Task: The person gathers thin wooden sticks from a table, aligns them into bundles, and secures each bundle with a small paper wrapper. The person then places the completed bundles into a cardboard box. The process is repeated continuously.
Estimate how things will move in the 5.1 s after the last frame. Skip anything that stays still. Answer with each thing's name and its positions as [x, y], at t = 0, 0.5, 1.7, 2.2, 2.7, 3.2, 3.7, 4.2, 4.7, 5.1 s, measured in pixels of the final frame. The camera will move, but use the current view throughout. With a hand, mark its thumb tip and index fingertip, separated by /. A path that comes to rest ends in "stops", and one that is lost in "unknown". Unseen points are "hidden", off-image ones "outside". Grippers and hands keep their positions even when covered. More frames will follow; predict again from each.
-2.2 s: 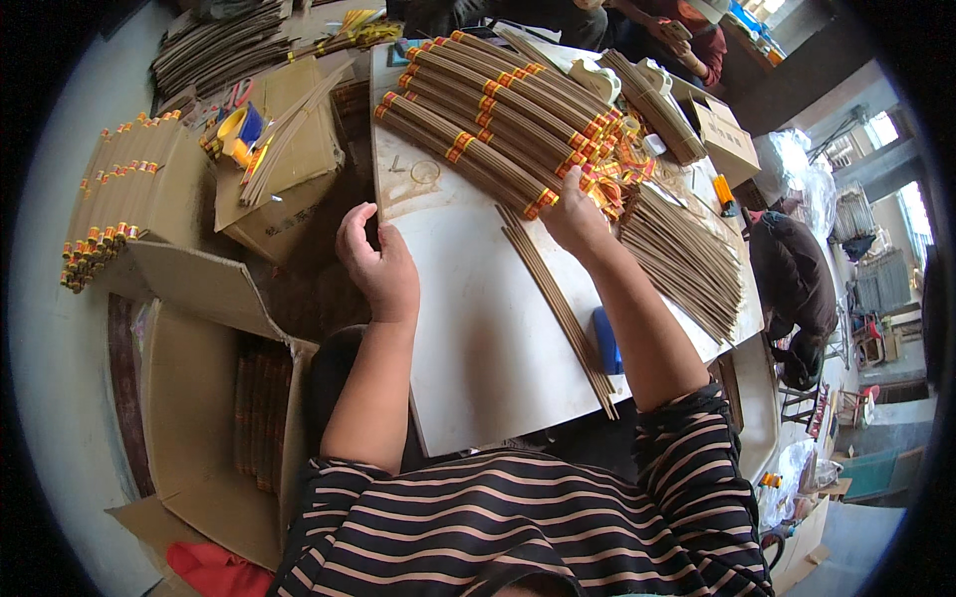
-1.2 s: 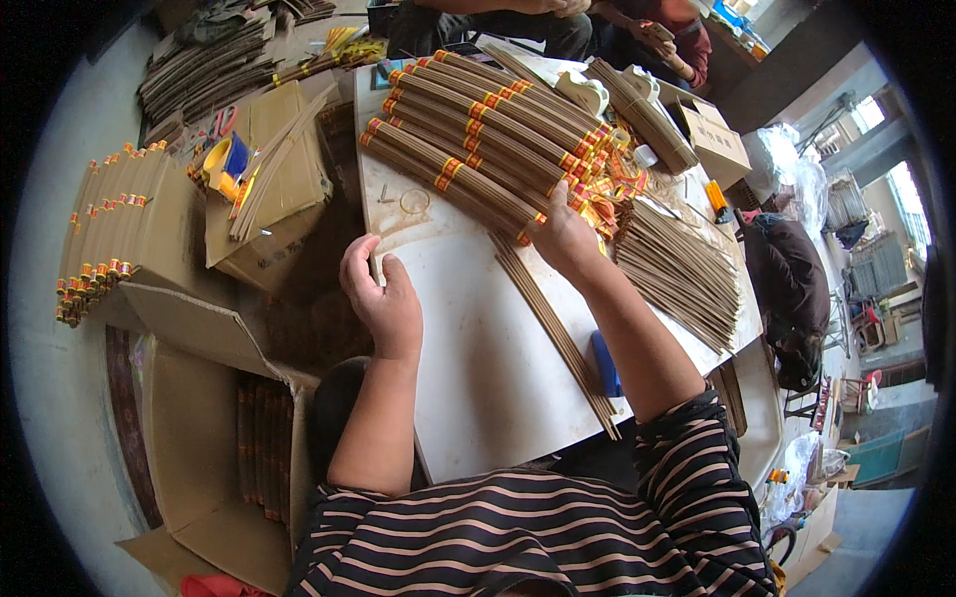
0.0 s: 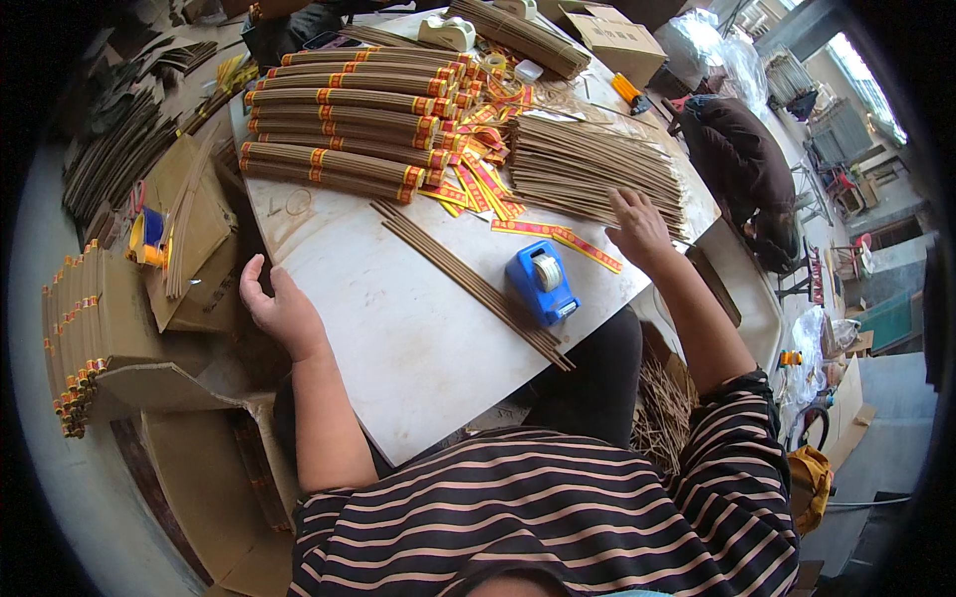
bunch of thin wooden sticks: hidden hidden [598, 203] [595, 196] [590, 195] [590, 197] [598, 187] [619, 129] [360, 343] [388, 347]
left hand: [275, 271]/[262, 257] [280, 268]/[265, 255] [283, 268]/[271, 256] [281, 268]/[271, 255] [281, 268]/[273, 255] [282, 263]/[275, 254] [281, 263]/[276, 253] [319, 252]/[310, 241] [282, 283]/[376, 148] [397, 271]/[396, 221]
right hand: [612, 231]/[610, 190] [612, 207]/[608, 194] [615, 214]/[614, 204] [617, 213]/[620, 203] [616, 210]/[612, 198] [614, 211]/[612, 203] [614, 205]/[617, 194] [616, 175]/[623, 169] [414, 422]/[396, 382] [379, 370]/[363, 337]

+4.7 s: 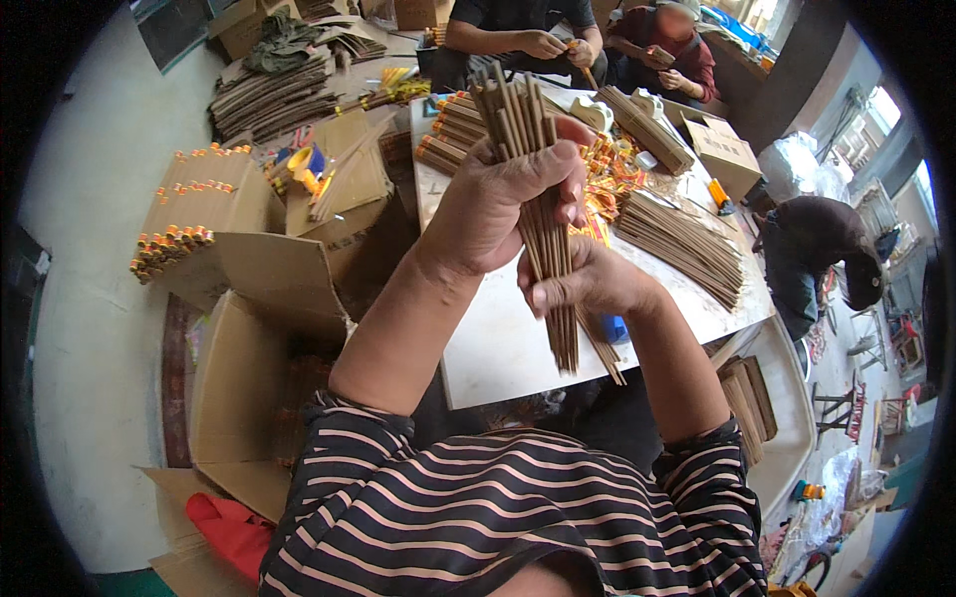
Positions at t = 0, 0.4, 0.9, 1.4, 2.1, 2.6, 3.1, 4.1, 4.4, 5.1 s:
bunch of thin wooden sticks: [541, 216] [529, 259] [522, 267] [517, 272] [510, 272] [513, 271] [532, 260] [510, 247] [481, 260] [515, 278]
left hand: [564, 147]/[585, 138] [571, 190]/[571, 180] [545, 172]/[554, 171] [533, 206]/[540, 146] [492, 238]/[520, 179] [507, 247]/[543, 187] [537, 233]/[555, 209] [520, 171]/[529, 191] [463, 159]/[467, 166] [525, 220]/[523, 250]
right hand: [532, 298]/[523, 284] [505, 288]/[498, 270] [503, 293]/[493, 277] [514, 274]/[497, 271] [519, 264]/[503, 260] [520, 270]/[503, 265] [535, 262]/[524, 250] [514, 306]/[503, 309] [512, 358]/[515, 341] [535, 376]/[542, 375]

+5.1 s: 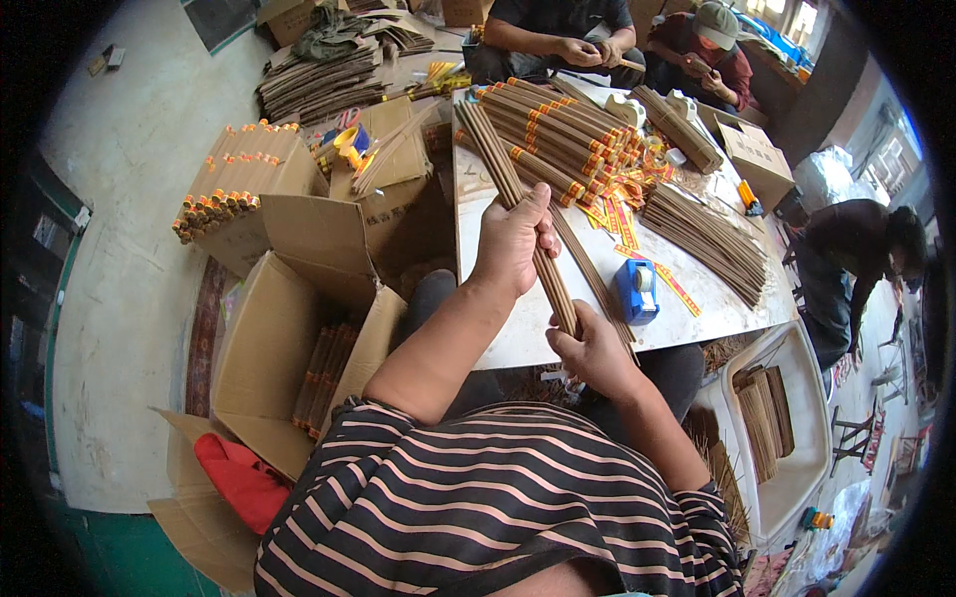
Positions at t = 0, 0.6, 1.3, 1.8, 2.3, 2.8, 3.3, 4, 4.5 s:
bunch of thin wooden sticks: [529, 236] [559, 252] [534, 257] [533, 260] [531, 262] [529, 264] [531, 262] [539, 263] [513, 195]
bunch of thin wooden sticks: hidden hidden hidden [696, 254] [709, 246] [717, 227] [720, 188] [585, 256] hidden
left hand: [539, 182]/[537, 211] [557, 197]/[560, 224] [515, 195]/[513, 219] [515, 200]/[513, 224] unknown
right hand: [544, 333]/[551, 335] [573, 354]/[573, 363] [710, 272]/[709, 260] [712, 268]/[710, 262] [714, 261]/[717, 255] [719, 249]/[724, 249] [729, 224]/[738, 232] [576, 261]/[578, 290] [527, 230]/[528, 227]

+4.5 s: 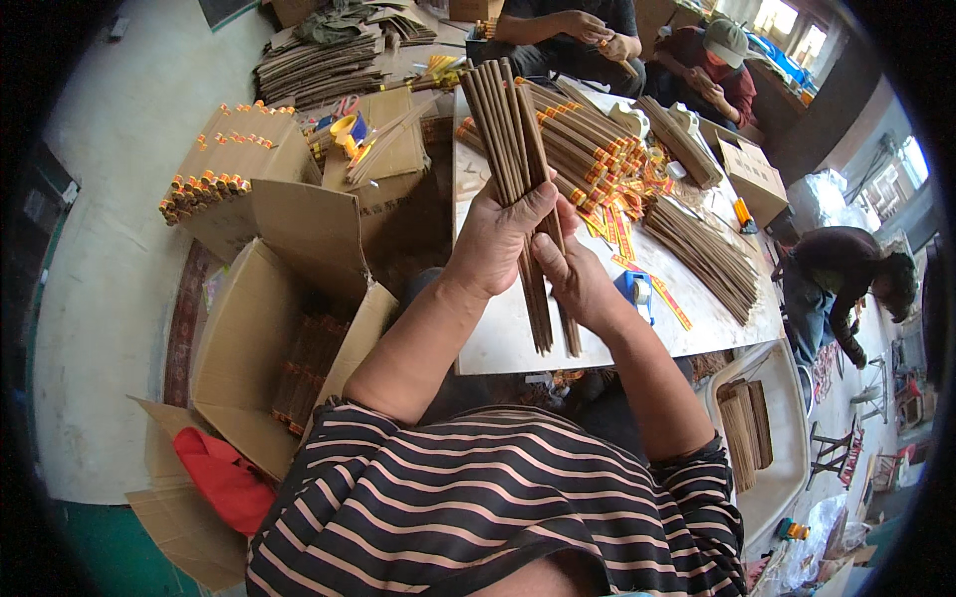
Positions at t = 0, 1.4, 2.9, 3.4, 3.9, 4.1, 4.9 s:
bunch of thin wooden sticks: [526, 201] [532, 216] [537, 228] [537, 223] [540, 243] stops
left hand: [547, 188]/[555, 181] [552, 206]/[560, 186] [543, 216]/[561, 194] [553, 196]/[566, 175] [566, 252]/[591, 205] [580, 244]/[601, 191] [580, 225]/[583, 210]
right hand: [537, 239]/[535, 234] [539, 241]/[530, 221] [541, 247]/[532, 231] [528, 249]/[520, 237] [531, 266]/[520, 252] [528, 262]/[518, 248] [535, 246]/[527, 221]

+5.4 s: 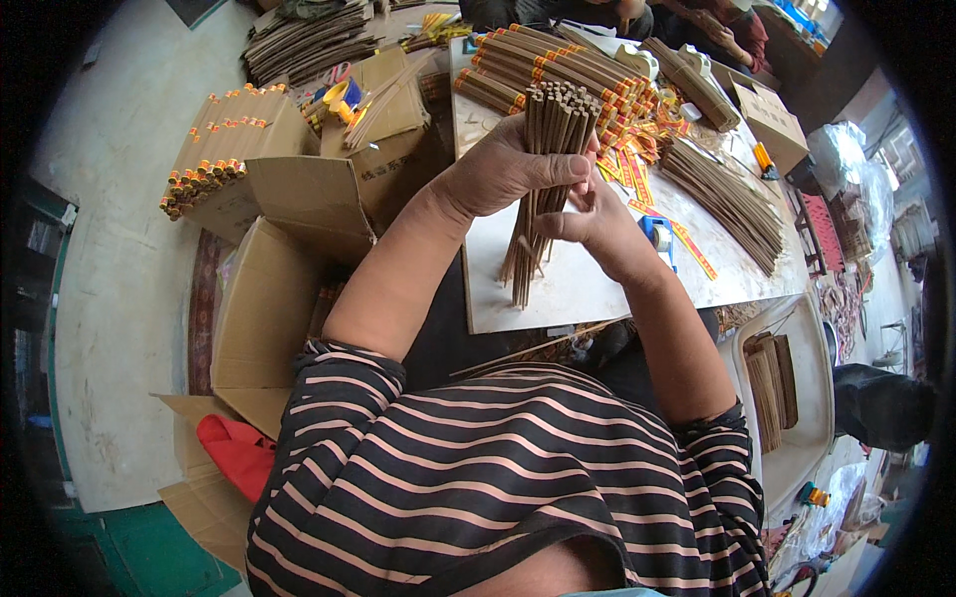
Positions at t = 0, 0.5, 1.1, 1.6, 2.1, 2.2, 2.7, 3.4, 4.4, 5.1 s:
bunch of thin wooden sticks: [544, 187] [506, 154] [553, 168] [537, 173] [547, 221] [546, 223] [549, 226] [538, 231] [576, 183] [578, 175]
left hand: [587, 165]/[589, 145] [533, 100]/[534, 89] [589, 131]/[579, 117] [565, 121]/[552, 116] [548, 136]/[540, 134] [551, 145]/[542, 146] [560, 163]/[553, 173] [536, 180]/[544, 169] [612, 194]/[607, 184] [618, 185]/[616, 175]
right hand: [550, 223]/[547, 176] [560, 330]/[558, 312] [542, 254]/[579, 183] [533, 245]/[548, 224] [539, 283]/[547, 277] [539, 284]/[547, 278] [540, 296]/[552, 290] [545, 307]/[546, 303] [539, 226]/[542, 216] [616, 155]/[618, 120]

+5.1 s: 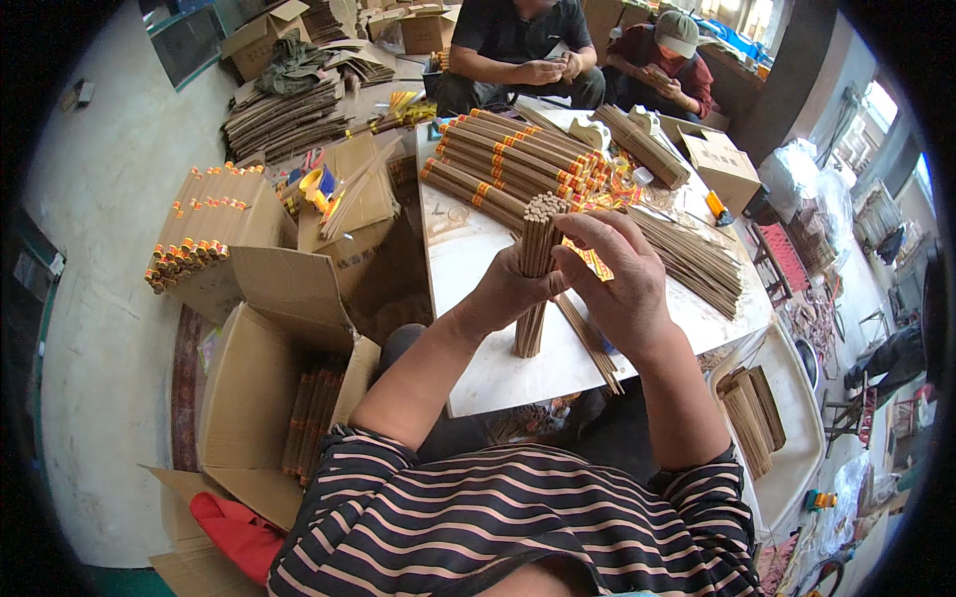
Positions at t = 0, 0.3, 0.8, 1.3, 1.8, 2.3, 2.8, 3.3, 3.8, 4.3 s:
bunch of thin wooden sticks: [535, 273] [533, 278] [534, 276] [536, 273] [511, 257] [507, 261] [502, 313] [499, 319] [490, 300] [483, 314]
left hand: [572, 275]/[569, 264] [571, 279]/[569, 263] [573, 281]/[561, 273] [575, 277]/[565, 271] [549, 248]/[539, 249] [541, 240]/[528, 245] [505, 242]/[495, 249] [491, 249]/[483, 255] [488, 247]/[481, 253] [477, 254]/[472, 264]
right hand: [566, 254]/[565, 224] [561, 245]/[567, 215] [566, 229]/[577, 217] unknown

